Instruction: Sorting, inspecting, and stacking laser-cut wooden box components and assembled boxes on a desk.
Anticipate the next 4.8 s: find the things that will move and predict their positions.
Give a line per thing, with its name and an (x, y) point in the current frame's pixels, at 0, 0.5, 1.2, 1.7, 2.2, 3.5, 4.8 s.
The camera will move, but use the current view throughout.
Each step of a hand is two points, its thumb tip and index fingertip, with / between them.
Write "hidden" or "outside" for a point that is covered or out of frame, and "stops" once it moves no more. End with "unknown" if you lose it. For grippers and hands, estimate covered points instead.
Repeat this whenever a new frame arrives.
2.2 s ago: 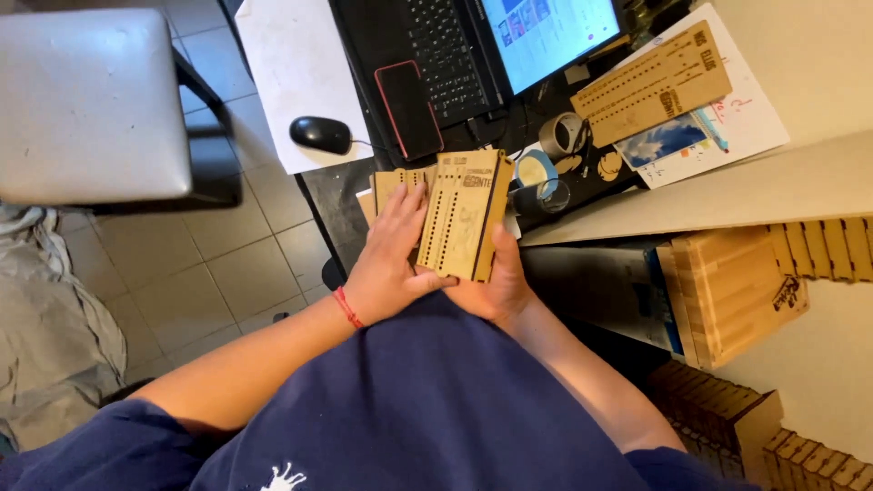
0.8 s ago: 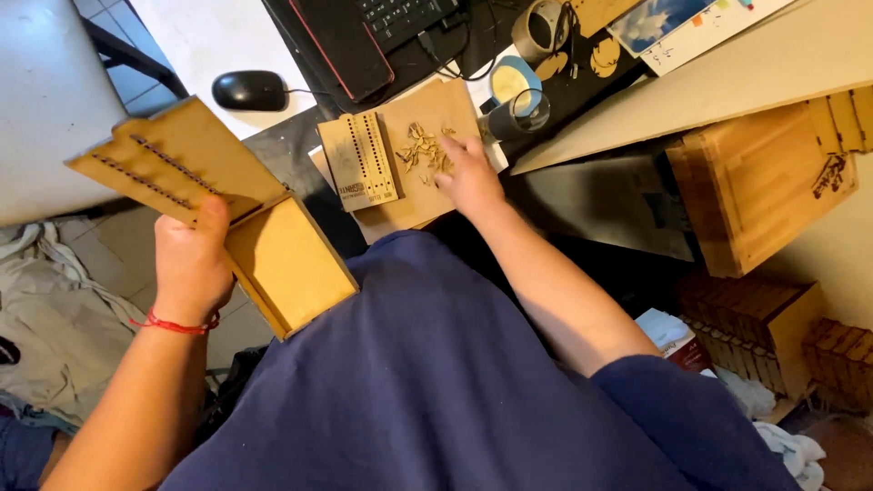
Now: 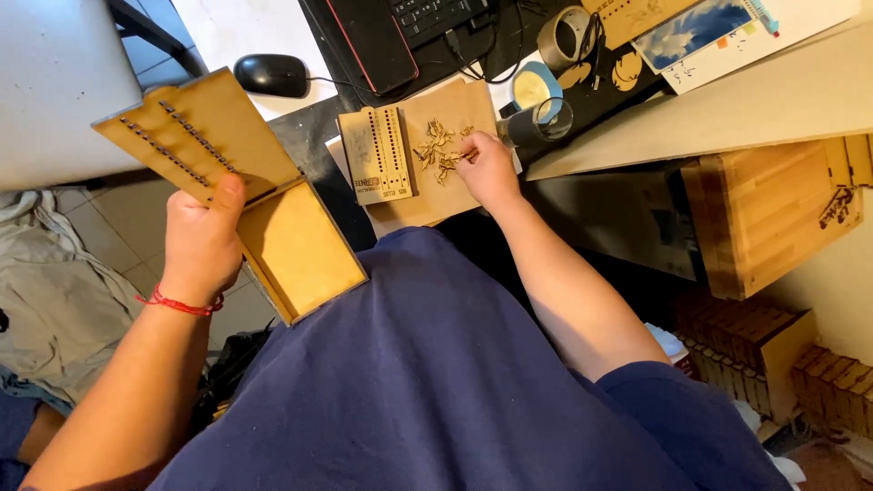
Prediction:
engraved wooden box with hinged lid: (289, 237) (320, 220) (379, 214) (355, 218) (327, 223) (392, 202) outside
pinch of small wooden pegs: (460, 155) (457, 156) (396, 231) (352, 231) (329, 231) hidden hidden
left hand: (235, 176)/(257, 174) (288, 144)/(290, 185) (369, 134)/(368, 173) (328, 132)/(337, 167) (287, 130)/(297, 166) (366, 149)/(382, 123) outside
right hand: (463, 165)/(463, 157) (459, 156)/(464, 144) (417, 217)/(394, 204) (487, 169)/(486, 150) (462, 177)/(461, 171) (450, 214)/(436, 202) outside

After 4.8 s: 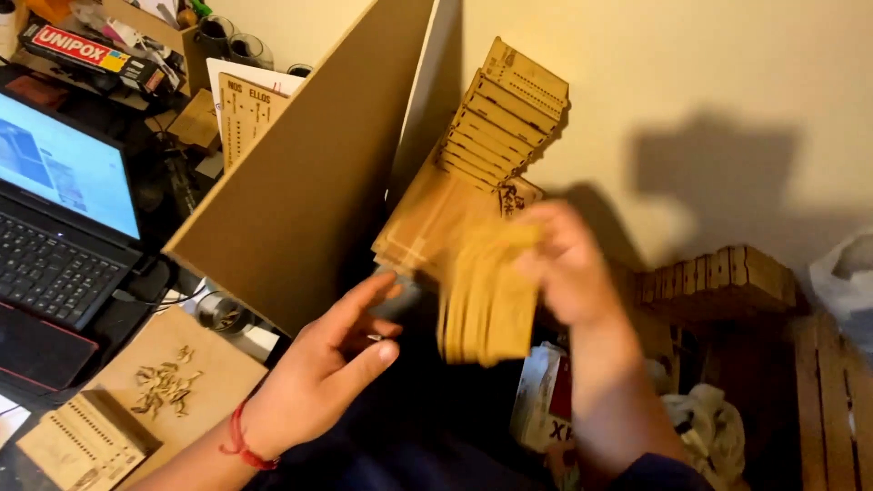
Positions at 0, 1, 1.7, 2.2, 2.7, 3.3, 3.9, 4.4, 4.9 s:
engraved wooden box with hinged lid: (491, 293) (552, 67) hidden hidden hidden hidden hidden hidden hidden
engraved wooden box with hinged lid: (79, 443) (79, 443) (83, 438) outside outside outside outside outside outside
left hand: (394, 349)/(390, 278) outside (125, 436)/(6, 463) outside outside outside outside outside outside
right hand: (519, 257)/(521, 222) (580, 97)/(580, 98) (395, 318)/(394, 343) (139, 433)/(108, 464) outside outside (26, 476)/outside outside outside

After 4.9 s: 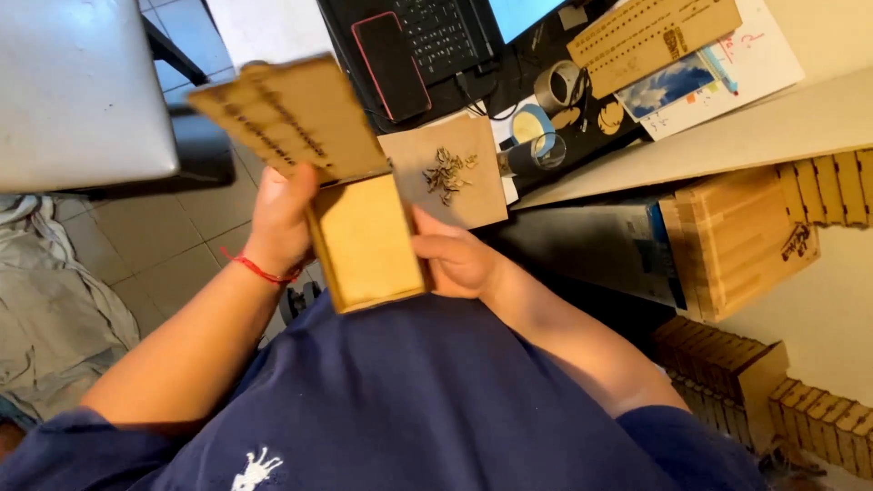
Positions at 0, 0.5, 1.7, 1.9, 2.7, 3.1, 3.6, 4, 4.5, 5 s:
engraved wooden box with hinged lid: (360, 229) (323, 239) (382, 209) (410, 208) (420, 207) (340, 218) (349, 215) (408, 206) (424, 210) (477, 261)
pinch of small wooden pegs: hidden hidden (454, 180) (433, 201) (436, 183) (361, 186) (362, 184) (423, 182) hidden hidden
small wooden peg: hidden hidden hidden hidden hidden (468, 156) (441, 152) (398, 216) hidden hidden
left hand: (321, 162)/(343, 138) (262, 147)/(323, 160) (352, 107)/(364, 156) (397, 103)/(397, 158) (397, 105)/(418, 147) (280, 130)/(329, 123) (270, 122)/(318, 123) (396, 151)/(396, 137) (405, 156)/(406, 131) (601, 259)/(582, 177)
right hand: (412, 236)/(379, 206) (443, 184)/(456, 144) (452, 190)/(461, 182) (447, 209)/(436, 196) (500, 163)/(494, 148) (478, 174)/(476, 151) (449, 153)/(450, 149) (494, 150)/(509, 103) (485, 235)/(465, 211) (593, 337)/(579, 321)

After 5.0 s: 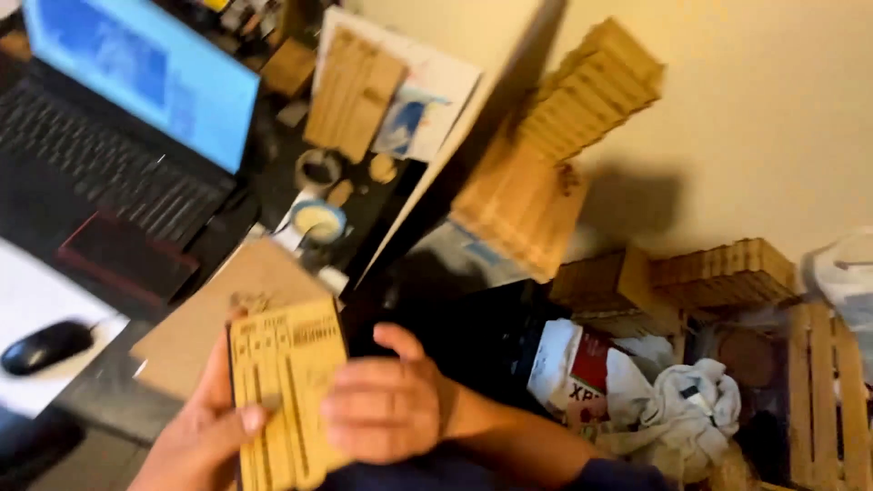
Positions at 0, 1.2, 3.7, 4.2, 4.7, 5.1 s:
engraved wooden box with hinged lid: (291, 393) (670, 38) hidden hidden hidden hidden
left hand: (261, 402)/(256, 308) (663, 37)/(633, 25) unknown
right hand: (357, 438)/(335, 433) (657, 110)/(687, 78) unknown

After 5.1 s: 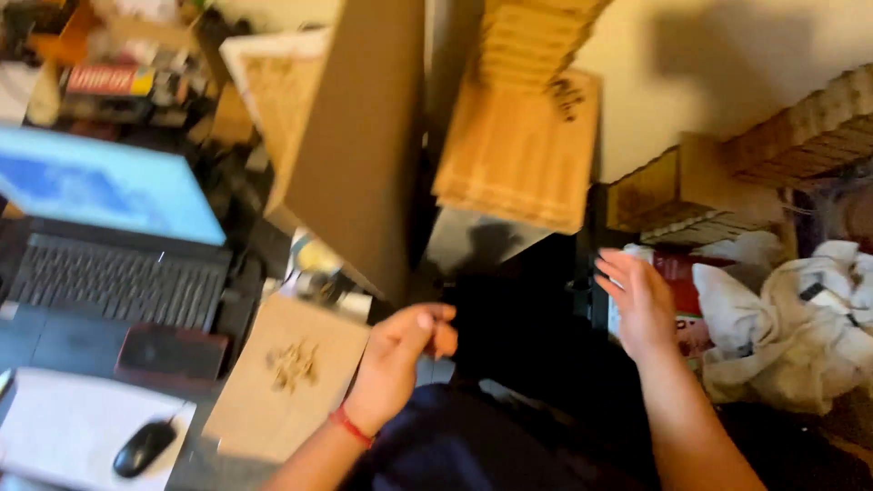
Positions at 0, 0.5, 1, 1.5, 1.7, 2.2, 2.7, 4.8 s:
engraved wooden box with hinged lid: hidden outside outside outside (847, 100) (867, 175) (862, 159) hidden
tall stack of wooden boxes: (535, 41) outside outside (653, 65) (745, 155) (791, 205) (784, 189) hidden
left hand: (423, 316)/(451, 318) outside unknown
right hand: (638, 263)/(609, 254) outside/(555, 28) outside/(614, 16) (810, 88)/(762, 78) (870, 152)/(809, 148) (845, 203)/(811, 202) (854, 176)/(822, 175) unknown

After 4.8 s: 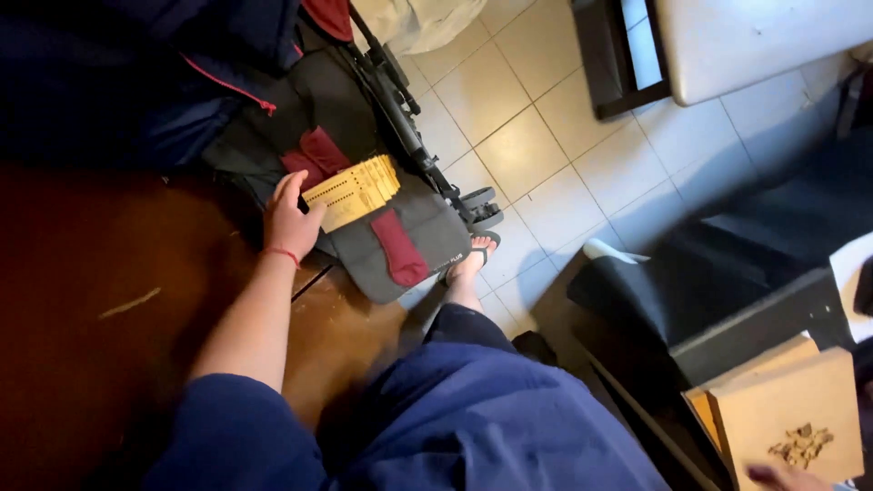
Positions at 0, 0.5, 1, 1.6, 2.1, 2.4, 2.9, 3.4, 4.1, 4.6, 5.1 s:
stack of wooden boxes: (351, 192) (366, 190) (382, 209) (449, 246) (731, 414) outside outside outside outside outside outside
left hand: (323, 207)/(307, 174) (360, 208)/(350, 188) (368, 159)/(356, 170) (406, 211)/(391, 221) (702, 302)/(681, 270) outside/(842, 386) (846, 431)/(833, 425) outside outside outside outside

